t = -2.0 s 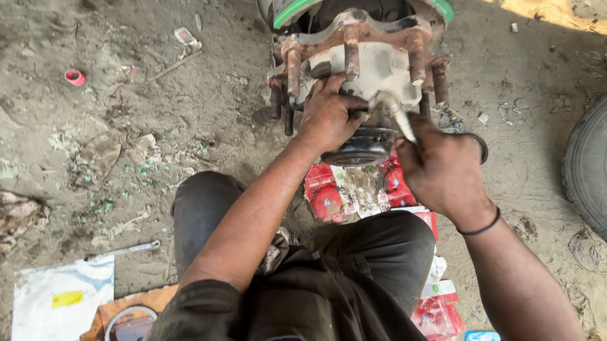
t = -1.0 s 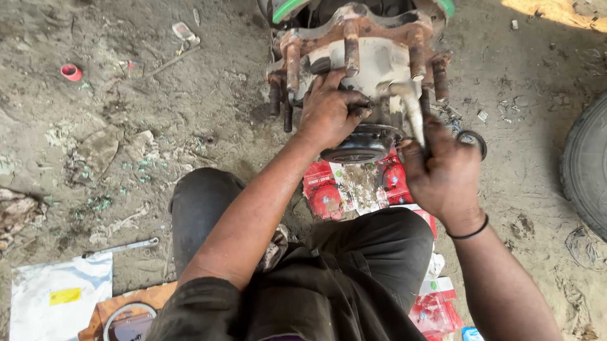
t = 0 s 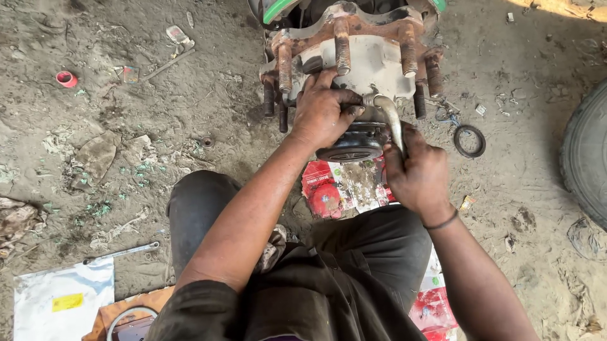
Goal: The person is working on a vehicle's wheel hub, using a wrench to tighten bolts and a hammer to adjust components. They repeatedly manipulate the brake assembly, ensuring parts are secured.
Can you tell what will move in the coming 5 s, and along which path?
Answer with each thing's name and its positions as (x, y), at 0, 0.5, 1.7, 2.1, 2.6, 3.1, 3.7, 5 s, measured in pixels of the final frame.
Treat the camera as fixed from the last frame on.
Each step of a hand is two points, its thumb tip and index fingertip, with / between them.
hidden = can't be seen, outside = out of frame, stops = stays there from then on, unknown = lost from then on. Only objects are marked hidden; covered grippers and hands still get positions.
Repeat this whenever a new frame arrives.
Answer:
L-shaped metal socket wrench: (394, 119) (414, 114) (405, 119) (395, 126) (398, 117) (425, 101) (424, 97) (394, 183)
small dark bolt: (356, 106) (357, 106) (356, 108) (355, 107) (355, 106) (359, 103) (359, 103) (356, 128)
left hand: (359, 117)/(358, 105) (360, 117)/(358, 104) (358, 118)/(356, 104) (358, 115)/(357, 102) (356, 116)/(356, 101) (358, 115)/(357, 102) (357, 117)/(357, 103) (355, 135)/(351, 122)
right hand: (396, 149)/(401, 135) (401, 139)/(410, 124) (397, 145)/(405, 125) (391, 150)/(405, 123) (397, 141)/(406, 119) (413, 123)/(419, 104) (411, 121)/(416, 104) (385, 198)/(388, 184)

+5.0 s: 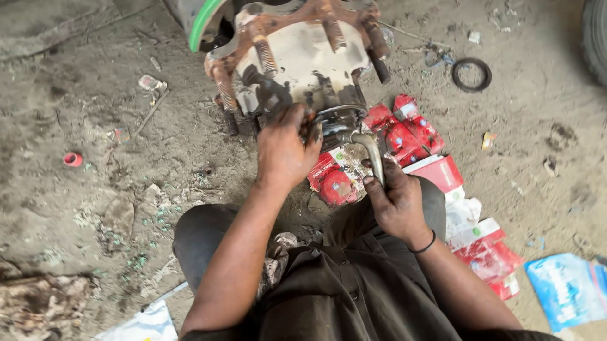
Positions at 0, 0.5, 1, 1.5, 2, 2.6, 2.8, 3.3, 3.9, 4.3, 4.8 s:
L-shaped metal socket wrench: (375, 158) (370, 125) (389, 122) (392, 130) (366, 131) (383, 136) (373, 133) (381, 129) (389, 135) (373, 128) (394, 159)
small dark bolt: (314, 120) (334, 110) (334, 110) (334, 110) (333, 108) (335, 109) (333, 110) (334, 108) (332, 107) (249, 140) (266, 160)
left hand: (316, 127)/(307, 116) (335, 120)/(326, 104) (334, 118)/(326, 102) (332, 118)/(325, 105) (329, 121)/(323, 104) (324, 123)/(325, 104) (322, 126)/(326, 106) (321, 123)/(326, 100) (331, 112)/(324, 101) (260, 144)/(257, 138) (272, 162)/(272, 160)
right hand: (370, 176)/(370, 161) (372, 150)/(381, 131) (383, 149)/(395, 128) (385, 161)/(409, 144) (367, 155)/(381, 141) (373, 156)/(383, 146) (369, 158)/(375, 148) (372, 154)/(376, 147) (380, 160)/(386, 152) (364, 147)/(369, 144) (380, 172)/(379, 169)

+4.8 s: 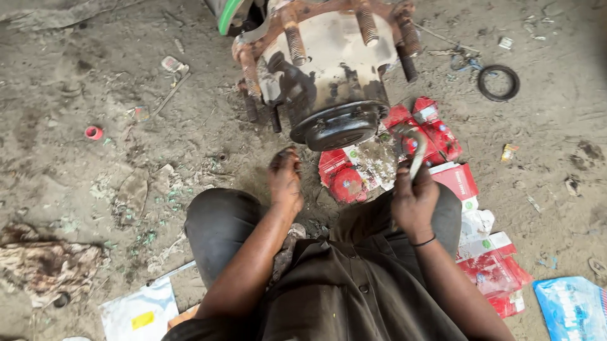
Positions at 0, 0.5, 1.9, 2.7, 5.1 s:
L-shaped metal socket wrench: (418, 156) (366, 177) (355, 187) (354, 187) (353, 193)
small dark bolt: (287, 152) (295, 140) (297, 139) (297, 140) hidden
left hand: (293, 154)/(293, 151) (292, 144)/(296, 146) stops
right hand: (403, 168)/(402, 166) (358, 190)/(359, 190) (350, 197)/(353, 196) (350, 198)/(351, 196) (351, 209)/(352, 204)

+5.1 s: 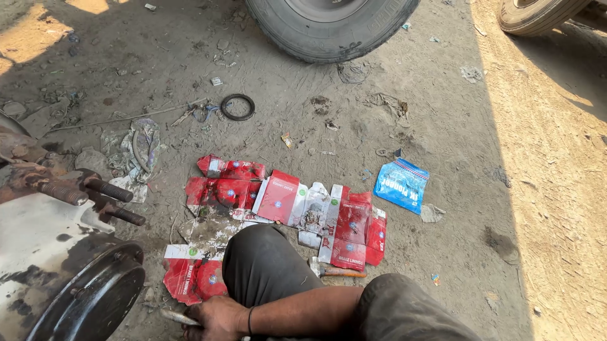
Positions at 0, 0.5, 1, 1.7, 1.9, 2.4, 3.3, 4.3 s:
L-shaped metal socket wrench: (180, 318) (183, 320) (181, 322) (180, 315) (183, 314) (184, 315) (192, 313) hidden
right hand: (188, 336)/(192, 324) (189, 339)/(192, 330) (185, 338)/(193, 326) (186, 330)/(186, 320) (188, 329)/(189, 320) (189, 330)/(191, 321) (198, 329)/(208, 318) (202, 309)/(199, 290)

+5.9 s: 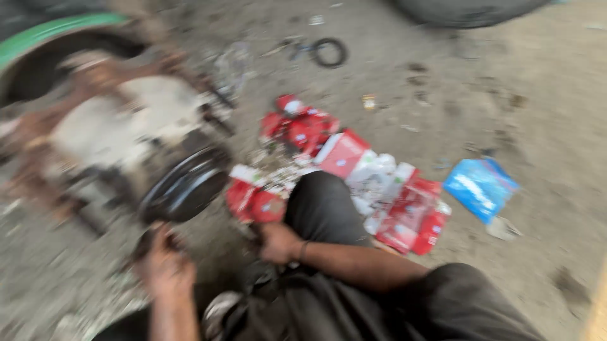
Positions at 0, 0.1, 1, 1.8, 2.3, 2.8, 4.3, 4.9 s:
L-shaped metal socket wrench: hidden hidden (248, 235) (274, 204) hidden hidden (227, 275) (222, 276)
studded wheel hub with black cap: (128, 137) (128, 137) (128, 137) (128, 137) (158, 139) (174, 150) (160, 152) (160, 152)
left hand: (161, 237)/(162, 234) (165, 232)/(170, 238) (167, 224)/(172, 231) (170, 224)/(174, 232) (132, 247)/(135, 247) (120, 227)/(133, 221) (191, 249)/(197, 246) (189, 246)/(193, 243)
right hand: (254, 249)/(254, 237) (253, 248)/(249, 229) (252, 250)/(257, 243) (269, 214)/(266, 208) (193, 64)/(199, 67) (199, 72)/(205, 74) (234, 265)/(228, 258) (247, 240)/(235, 245)

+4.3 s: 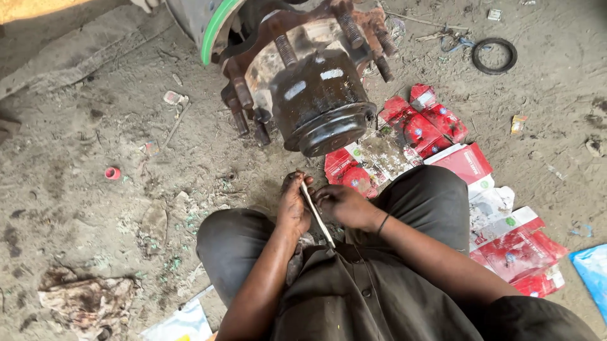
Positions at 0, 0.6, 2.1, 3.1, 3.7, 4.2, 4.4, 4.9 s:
L-shaped metal socket wrench: (315, 212) (309, 211) (320, 197) (322, 198) (325, 200) (330, 194) (331, 198) (337, 188)
small hub cap bolt: hidden (333, 189) (333, 116) (332, 117) hidden hidden hidden (312, 117)
left hand: (297, 176)/(301, 176) (294, 173)/(298, 172) (310, 161)/(313, 159) (311, 161)/(314, 159) (314, 163)/(315, 159) (316, 166)/(319, 157) (318, 167)/(323, 163) (327, 177)/(330, 176)
right hand: (326, 207)/(321, 199) (348, 192)/(335, 190) (326, 123)/(335, 120) (322, 120)/(337, 119) (325, 122)/(342, 117) (338, 123)/(355, 116) (337, 124)/(353, 116) (346, 192)/(350, 176)

